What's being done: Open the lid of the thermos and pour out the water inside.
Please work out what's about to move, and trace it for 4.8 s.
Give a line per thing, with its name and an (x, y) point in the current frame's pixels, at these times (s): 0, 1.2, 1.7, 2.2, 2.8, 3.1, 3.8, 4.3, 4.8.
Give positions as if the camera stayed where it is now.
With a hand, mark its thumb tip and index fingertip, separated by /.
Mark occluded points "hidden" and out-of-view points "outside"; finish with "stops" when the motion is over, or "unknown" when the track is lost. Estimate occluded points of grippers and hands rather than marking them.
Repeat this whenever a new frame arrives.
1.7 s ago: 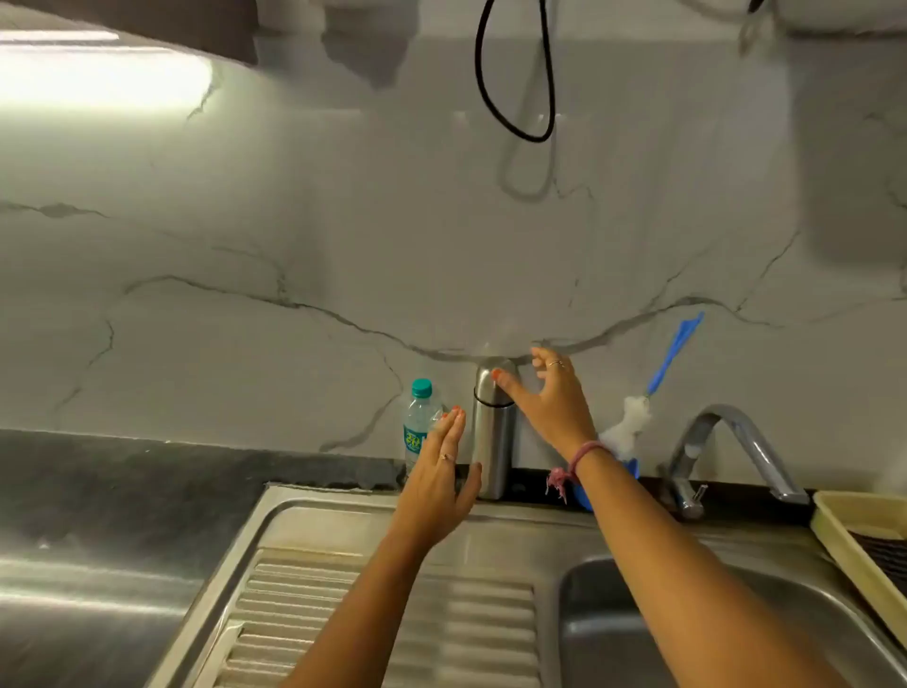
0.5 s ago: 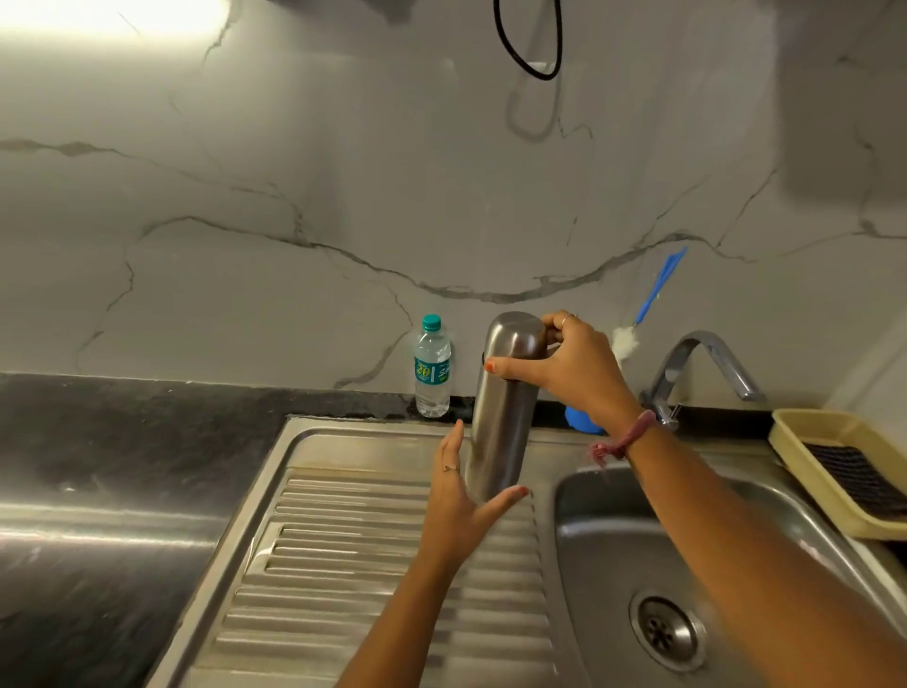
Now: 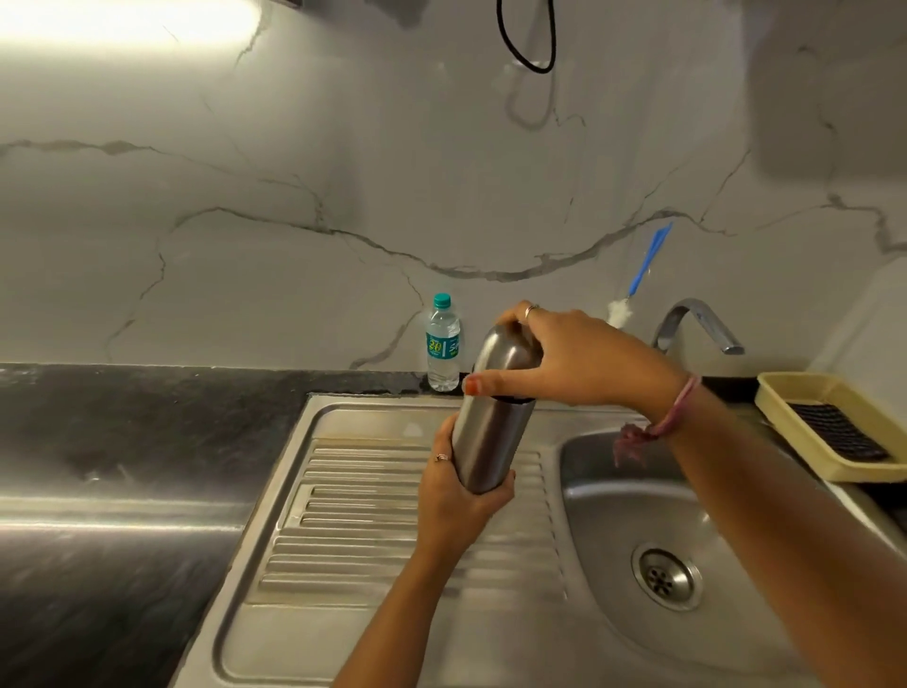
stainless steel thermos body: (486, 451) (484, 490) (470, 487) (463, 491) (458, 492) (456, 493) (443, 492) (424, 500) (428, 506)
steel thermos cup lid: (507, 360) (507, 396) (486, 384) (478, 394) (468, 391) (472, 394) (513, 348) (505, 460) (499, 483)
black thermos stopper: hidden hidden hidden hidden hidden hidden (471, 397) (446, 401) (451, 407)
left hand: (519, 479)/(468, 412) (513, 528)/(480, 453) (497, 521)/(465, 447) (489, 525)/(457, 451) (481, 527)/(451, 458) (481, 526)/(451, 456) (468, 532)/(436, 462) (449, 536)/(414, 469) (450, 543)/(416, 474)
right hand: (470, 379)/(497, 331) (512, 433)/(492, 385) (516, 434)/(444, 344) (466, 426)/(470, 383) (465, 425)/(440, 345) (479, 424)/(449, 364) (524, 367)/(501, 329) (498, 485)/(505, 443) (492, 508)/(497, 460)

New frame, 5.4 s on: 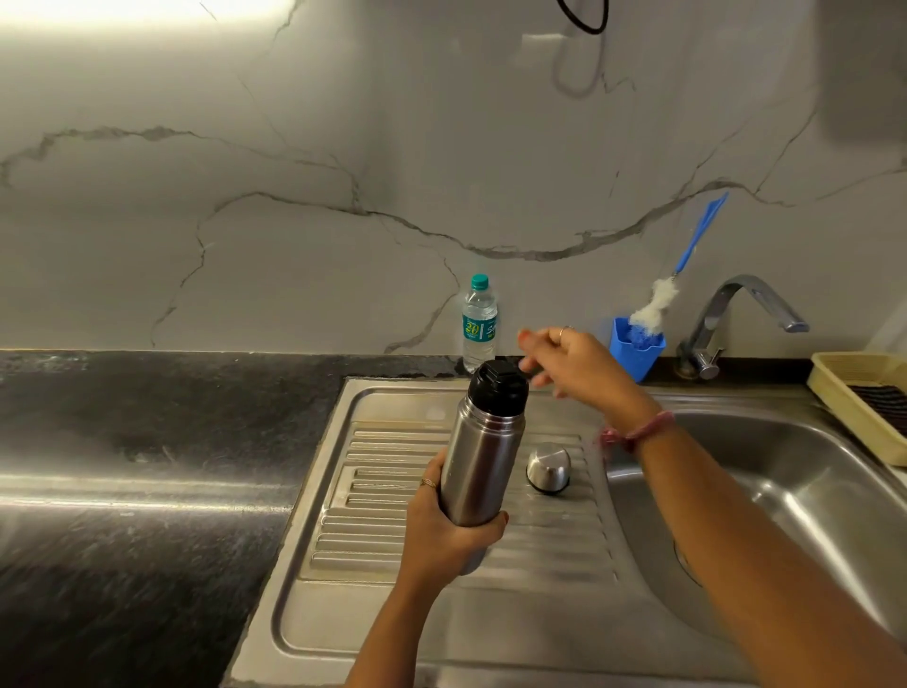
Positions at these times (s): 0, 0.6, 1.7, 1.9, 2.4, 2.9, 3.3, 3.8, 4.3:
stainless steel thermos body: (476, 487) (493, 487) (495, 482) (496, 487) (492, 489) (498, 494) stops
black thermos stopper: (499, 386) (519, 377) (530, 373) (536, 380) (533, 386) (539, 390) stops
left hand: (504, 524)/(468, 456) (521, 524)/(489, 462) (519, 526)/(491, 457) (518, 529)/(492, 458) (516, 530)/(488, 459) (521, 536)/(496, 463) stops
right hand: (515, 333)/(516, 350) (479, 391)/(480, 371) (515, 410)/(488, 359) (508, 411)/(512, 384) (534, 436)/(498, 367) (520, 425)/(511, 386) (539, 439)/(492, 377) (528, 446)/(495, 374) (551, 441)/(487, 376)

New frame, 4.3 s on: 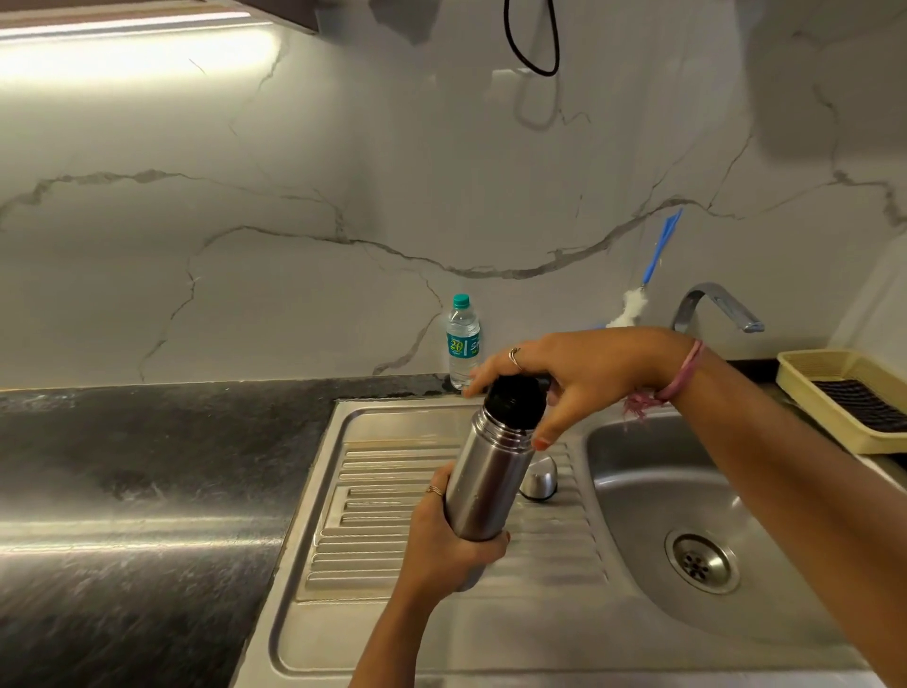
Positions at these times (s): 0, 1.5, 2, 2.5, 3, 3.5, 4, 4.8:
stainless steel thermos body: (482, 502) (441, 496) (447, 496) (504, 481) (659, 481) (824, 494) (865, 524) outside
black thermos stopper: (516, 400) (550, 520) (545, 530) stops
left hand: (507, 543)/(477, 473) (469, 546)/(431, 485) (476, 546)/(441, 486) (541, 543)/(498, 470) (690, 543)/(645, 468) (797, 571)/(754, 519) (646, 567)/(648, 554) (647, 549)/(649, 536)
right hand: (528, 442)/(467, 385) (552, 544)/(528, 496) (561, 561)/(530, 487) (522, 527)/(525, 452) (635, 519)/(647, 474) (795, 521)/(808, 475) (867, 561)/(847, 487) outside/(886, 447)

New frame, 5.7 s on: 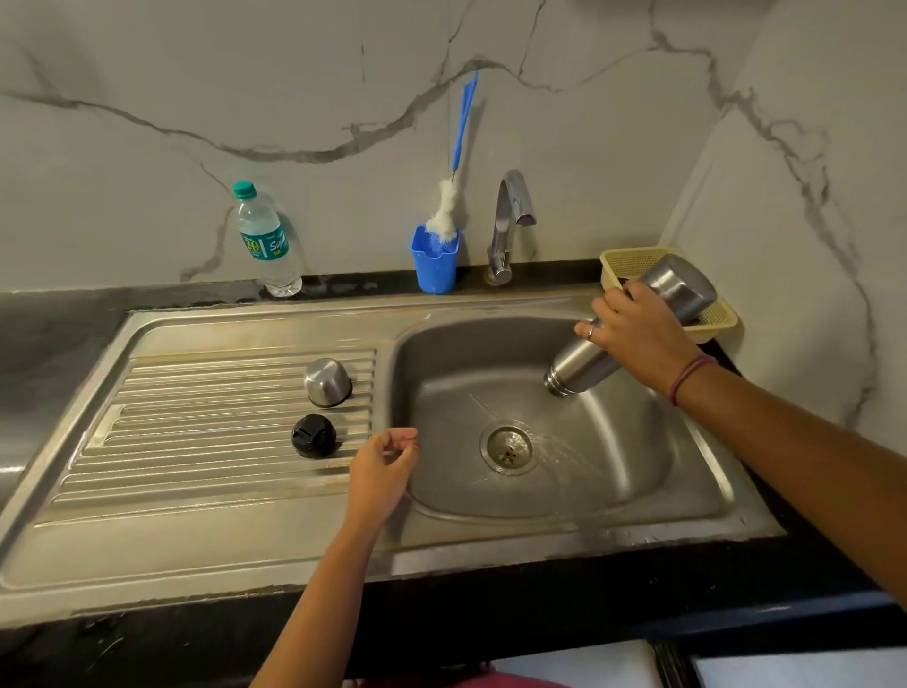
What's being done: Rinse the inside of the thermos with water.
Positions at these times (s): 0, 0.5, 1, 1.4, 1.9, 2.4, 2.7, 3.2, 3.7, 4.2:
stainless steel thermos body: (629, 326) (618, 326) (618, 284) (633, 259) (637, 250) (622, 306) (615, 332) (649, 352) (634, 340) (611, 349)
left hand: (413, 446)/(417, 434) (417, 444)/(421, 434) (422, 440)/(429, 427) (423, 439)/(430, 428) (419, 417)/(425, 407) (420, 403)/(427, 394) (423, 390)/(430, 382) (476, 338)/(482, 327) (495, 282)/(493, 259) (513, 262)/(512, 248)
right hand: (622, 350)/(590, 325) (611, 342)/(581, 322) (609, 313)/(576, 280) (626, 280)/(599, 245) (631, 263)/(606, 220) (618, 321)/(591, 282) (618, 339)/(585, 302) (648, 365)/(619, 328) (624, 365)/(621, 306) (580, 363)/(611, 338)

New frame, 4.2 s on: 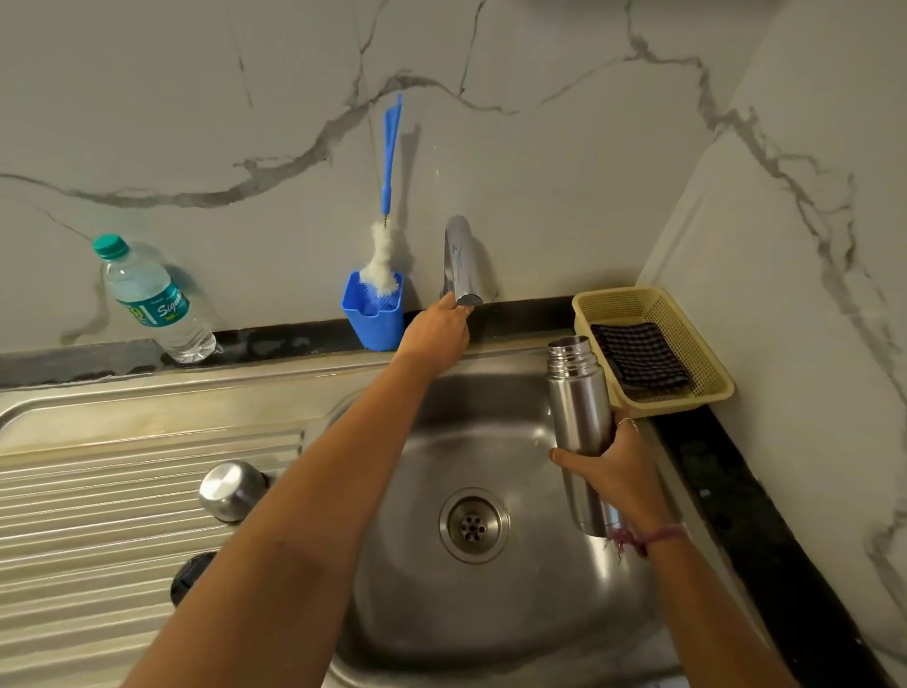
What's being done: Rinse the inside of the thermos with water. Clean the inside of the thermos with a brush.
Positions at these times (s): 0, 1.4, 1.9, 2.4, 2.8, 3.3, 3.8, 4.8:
stainless steel thermos body: (585, 437) (559, 451) (546, 454) (532, 453) (506, 451) (478, 441) (460, 432) (453, 429)
left hand: (465, 322)/(465, 302) (443, 312)/(437, 315) (442, 308)/(437, 295) (445, 306)/(443, 305) (447, 330)/(441, 310) (472, 510)/(433, 438) (475, 487)/(441, 407) (470, 479)/(438, 401)
right hand: (548, 456)/(586, 419) (531, 480)/(559, 428) (519, 483)/(545, 433) (506, 482)/(534, 430) (484, 482)/(505, 425) (453, 472)/(482, 419) (441, 470)/(464, 427) (364, 149)/(392, 146)

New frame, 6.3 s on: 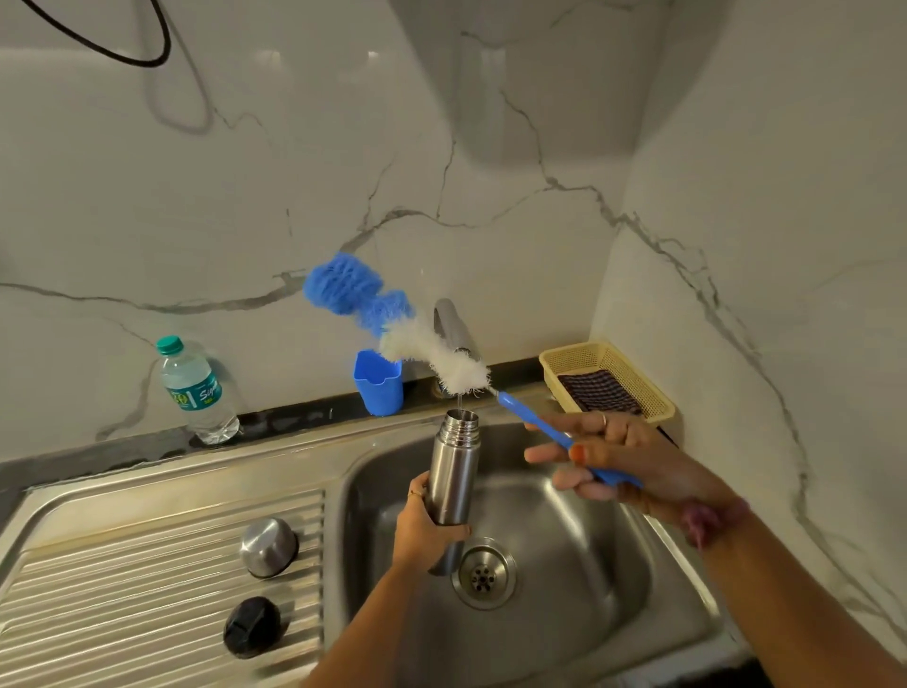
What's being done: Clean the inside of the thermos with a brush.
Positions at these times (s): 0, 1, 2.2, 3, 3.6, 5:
stainless steel thermos body: (451, 489) (440, 489) (423, 489) (433, 476) (438, 486) (424, 478)
blue and white bottle brush: (461, 372) (603, 446) (571, 388) (551, 407) (527, 416) (502, 415)
left hand: (472, 536)/(435, 476) (459, 534)/(423, 474) (426, 532)/(418, 471) (436, 510)/(427, 448) (446, 514)/(432, 453) (431, 505)/(408, 449)
right hand: (572, 455)/(535, 424) (612, 489)/(607, 496) (591, 366)/(572, 369) (564, 393)/(566, 410) (540, 397)/(550, 414) (516, 399)/(531, 413)

